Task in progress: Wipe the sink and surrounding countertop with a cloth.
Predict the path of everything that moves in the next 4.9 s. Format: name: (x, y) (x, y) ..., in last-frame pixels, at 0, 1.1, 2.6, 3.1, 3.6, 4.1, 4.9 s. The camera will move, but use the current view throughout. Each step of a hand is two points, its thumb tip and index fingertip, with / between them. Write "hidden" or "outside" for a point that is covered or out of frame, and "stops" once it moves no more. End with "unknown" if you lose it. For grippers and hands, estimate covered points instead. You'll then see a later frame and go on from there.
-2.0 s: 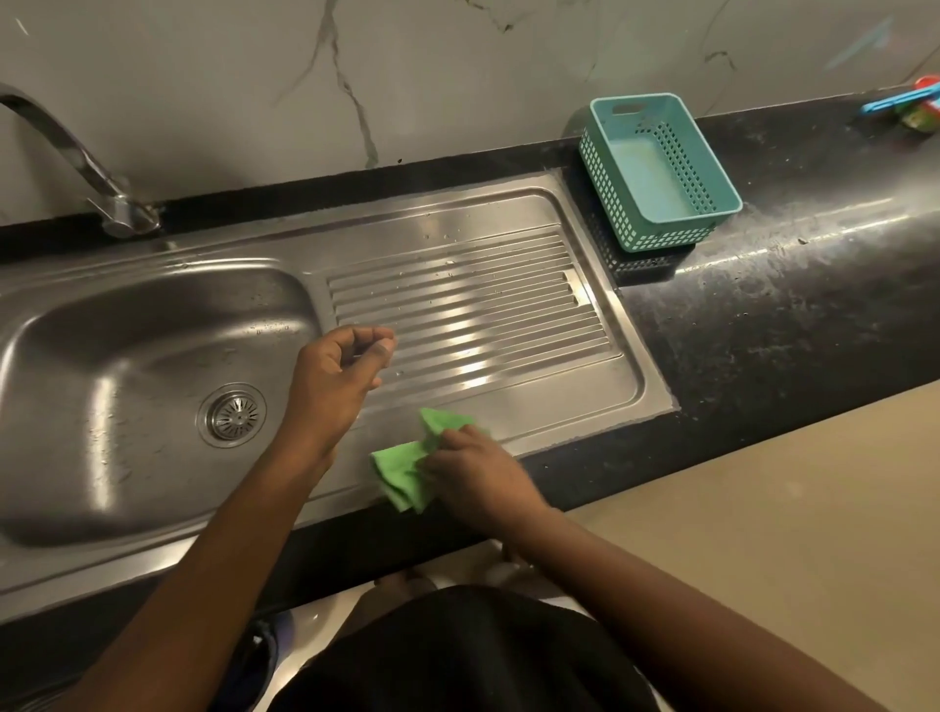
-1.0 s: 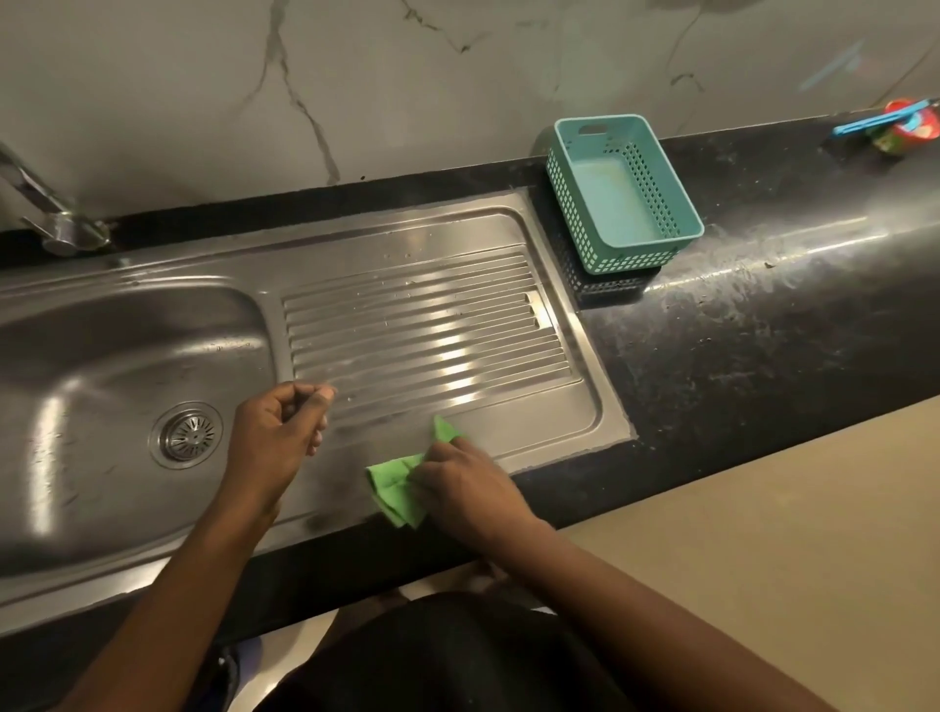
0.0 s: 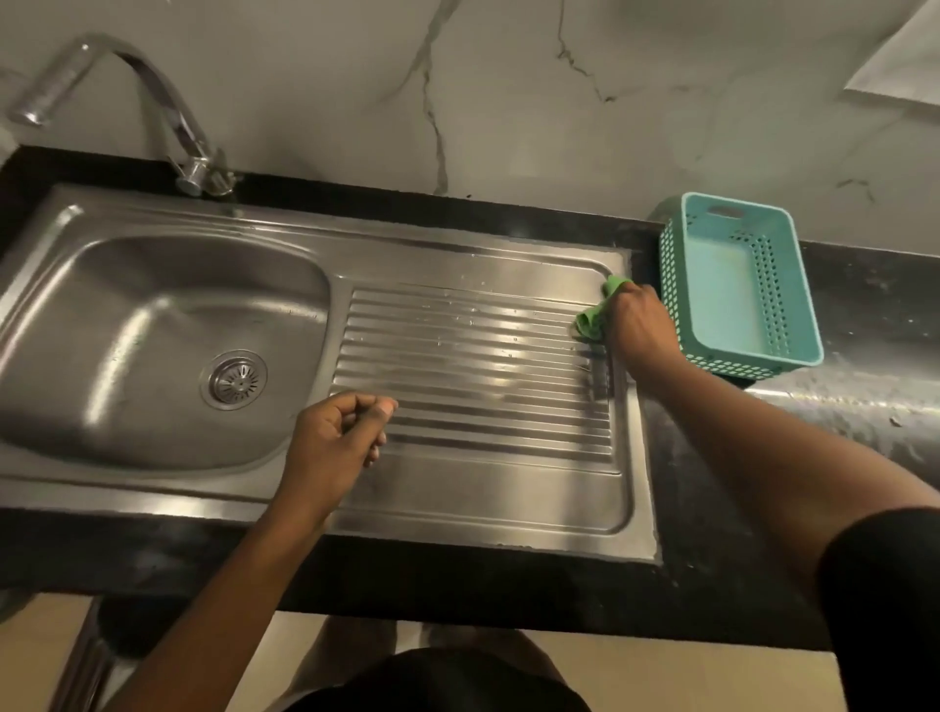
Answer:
green cloth: (602, 310) (596, 281) (446, 238) (506, 259) (353, 271) (516, 297) (357, 304)
left hand: (388, 403)/(392, 405) (426, 396)/(435, 398) (288, 392)/(295, 388) (284, 377)/(294, 375) (270, 380)/(278, 377) (293, 377)/(303, 371) (295, 379)/(308, 379)
right hand: (630, 314)/(623, 313) (621, 306)/(610, 299) (446, 260)/(451, 251) (516, 278)/(515, 276) (355, 292)/(353, 292) (522, 322)/(517, 328) (374, 330)/(364, 310)

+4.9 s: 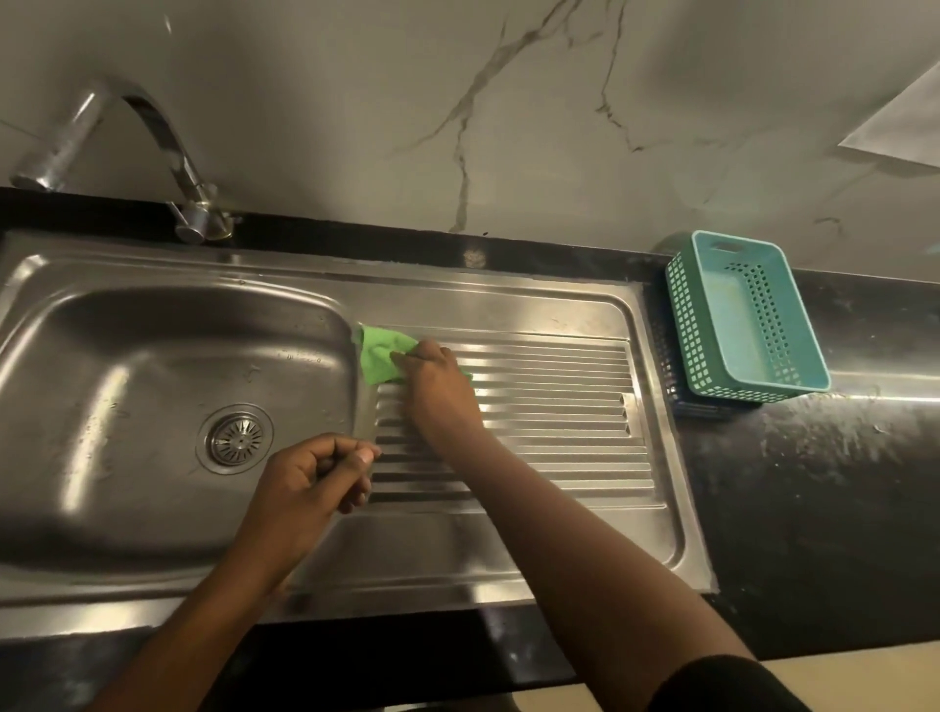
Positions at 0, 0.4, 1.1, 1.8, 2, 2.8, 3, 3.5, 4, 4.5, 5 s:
green cloth: (394, 357) (608, 367) (445, 396) (335, 416) (379, 432) (354, 420) (407, 432) (456, 434) (308, 533) (550, 457) (567, 427)
left hand: (361, 455)/(379, 456) (357, 451)/(374, 451) (350, 453)/(368, 453) (313, 461)/(330, 460) (307, 466)/(321, 465) (305, 459)/(319, 455) (314, 453)/(330, 454) (319, 465)/(334, 465) (310, 456)/(325, 455) (346, 450)/(362, 449) (323, 458)/(338, 458)
right hand: (415, 383)/(400, 362) (614, 401)/(605, 400) (463, 430)/(451, 401) (347, 455)/(341, 424) (408, 469)/(392, 437) (368, 466)/(359, 430) (428, 475)/(420, 452) (472, 478)/(469, 464) (306, 556)/(305, 514) (571, 461)/(567, 443) (526, 436)/(561, 414)

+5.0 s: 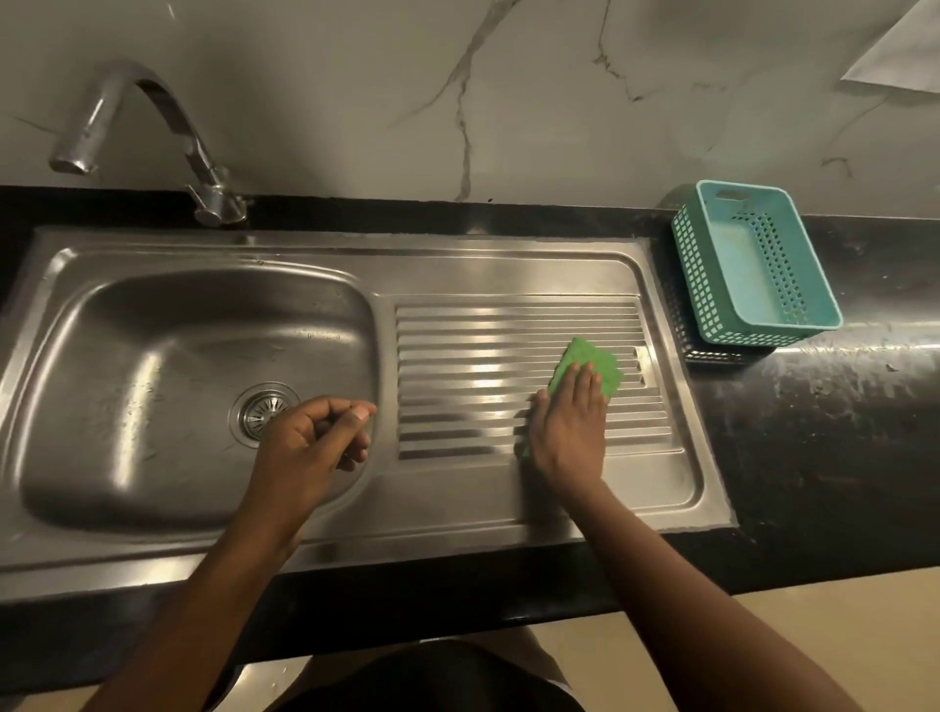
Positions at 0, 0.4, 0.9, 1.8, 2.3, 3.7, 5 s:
green cloth: (585, 379) (406, 382) (455, 380) (399, 372) (606, 354) (405, 339) (497, 319)
left hand: (359, 412)/(373, 411) (337, 413)/(351, 412) (343, 404)/(358, 403) (360, 400)/(374, 402) (340, 417)/(353, 416) (360, 393)/(373, 395) (305, 412)/(318, 411)
right hand: (546, 389)/(578, 368) (352, 410)/(377, 364) (443, 384)/(447, 351) (400, 397)/(385, 359) (590, 369)/(591, 347) (412, 377)/(389, 343) (493, 340)/(489, 319)

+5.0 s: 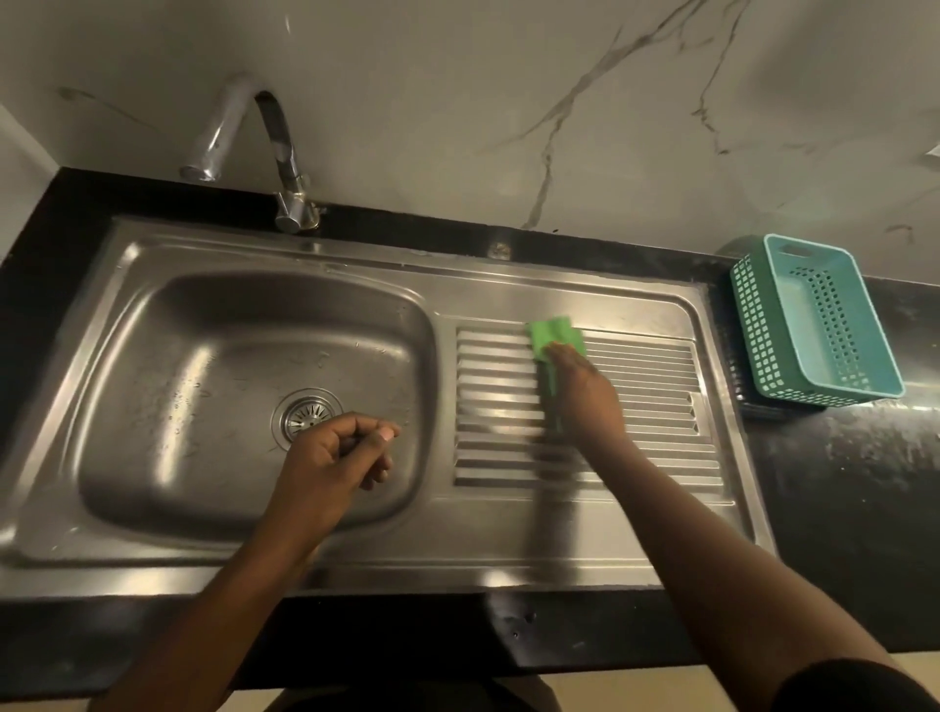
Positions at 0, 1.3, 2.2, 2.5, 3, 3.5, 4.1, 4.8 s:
green cloth: (558, 352) (567, 490) (529, 560) (261, 556) (323, 555) (79, 548) (36, 411) outside
left hand: (381, 436)/(395, 435) (388, 521)/(405, 516) (178, 598)/(196, 593) (65, 598)/(88, 589) outside outside outside outside
right hand: (553, 374)/(549, 351) (549, 525)/(534, 504) (531, 593)/(511, 570) (259, 596)/(233, 572) (341, 588)/(307, 570) (94, 603)/(52, 579) (35, 422)/(27, 416) (49, 522)/(7, 508)

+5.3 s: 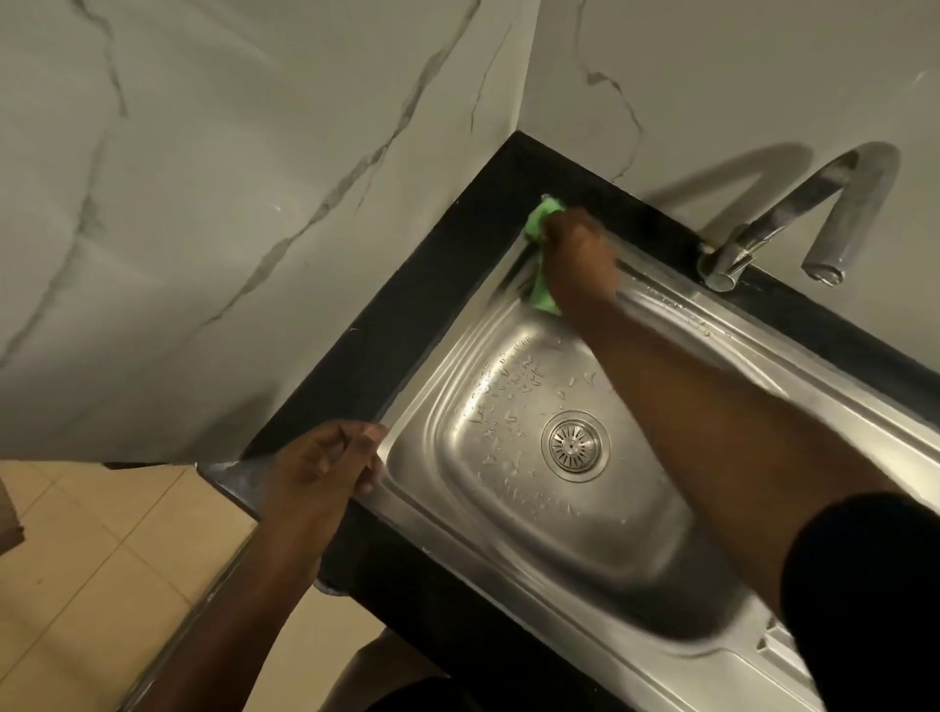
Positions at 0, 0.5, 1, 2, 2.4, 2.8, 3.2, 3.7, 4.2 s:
green cloth: (545, 242) (522, 264) (598, 254) (776, 342) (605, 235) (702, 303) outside (804, 420) (740, 614)
left hand: (363, 438)/(370, 461) (423, 419)/(431, 421) (462, 415)/(463, 427) (452, 434)/(468, 444) (474, 435)/(473, 447) (502, 451)/(514, 465) (529, 486)/(546, 495) (517, 506)/(538, 518) (530, 516)/(554, 530)
right hand: (555, 232)/(550, 233) (532, 286)/(521, 269) (610, 296)/(595, 249) (749, 360)/(766, 338) (592, 270)/(590, 244) (705, 358)/(692, 298) (935, 529)/outside (772, 457)/(789, 410) (712, 670)/(727, 611)

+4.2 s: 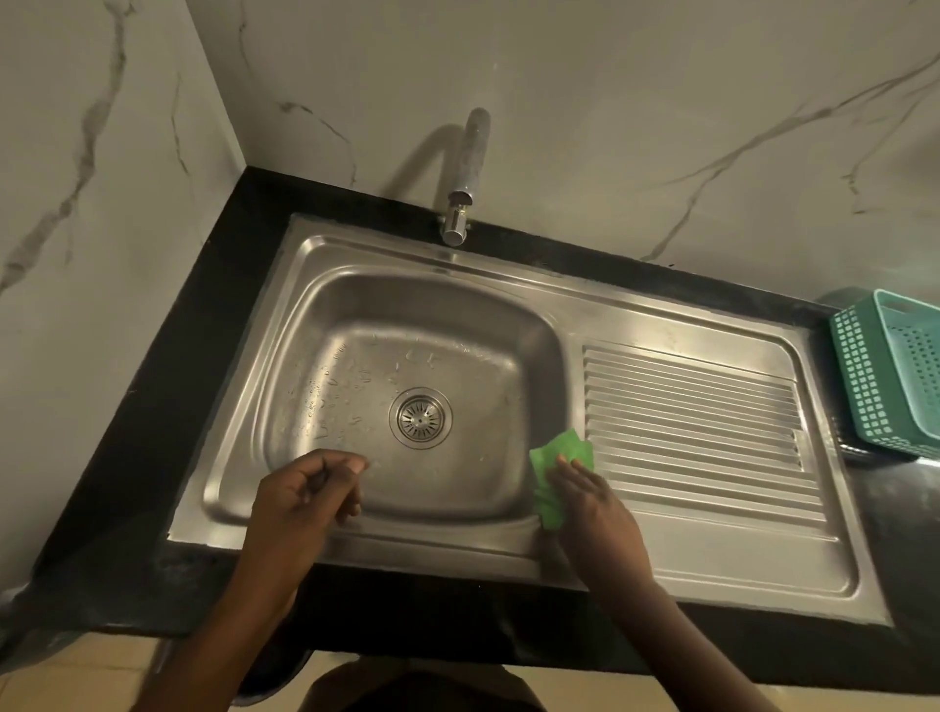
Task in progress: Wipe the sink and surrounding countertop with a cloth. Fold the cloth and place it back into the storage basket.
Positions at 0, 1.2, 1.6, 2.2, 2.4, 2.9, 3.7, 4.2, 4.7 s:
green cloth: (560, 470) (605, 460) (663, 357) (508, 293) (545, 360) (546, 515) (497, 507) (678, 581) (792, 615)
left hand: (353, 466)/(372, 465) (358, 473)/(374, 472) (379, 441)/(391, 446) (365, 444)/(380, 446) (359, 454)/(375, 456) (367, 490)/(376, 495) (400, 511)/(414, 523) (564, 562)/(560, 550) (834, 651)/(764, 570)
right hand: (558, 520)/(551, 472) (596, 491)/(612, 464) (673, 349)/(676, 342) (525, 311)/(511, 289) (549, 372)/(540, 359) (512, 510)/(521, 502) (498, 501)/(485, 483) (706, 566)/(658, 538) (816, 629)/(790, 580)

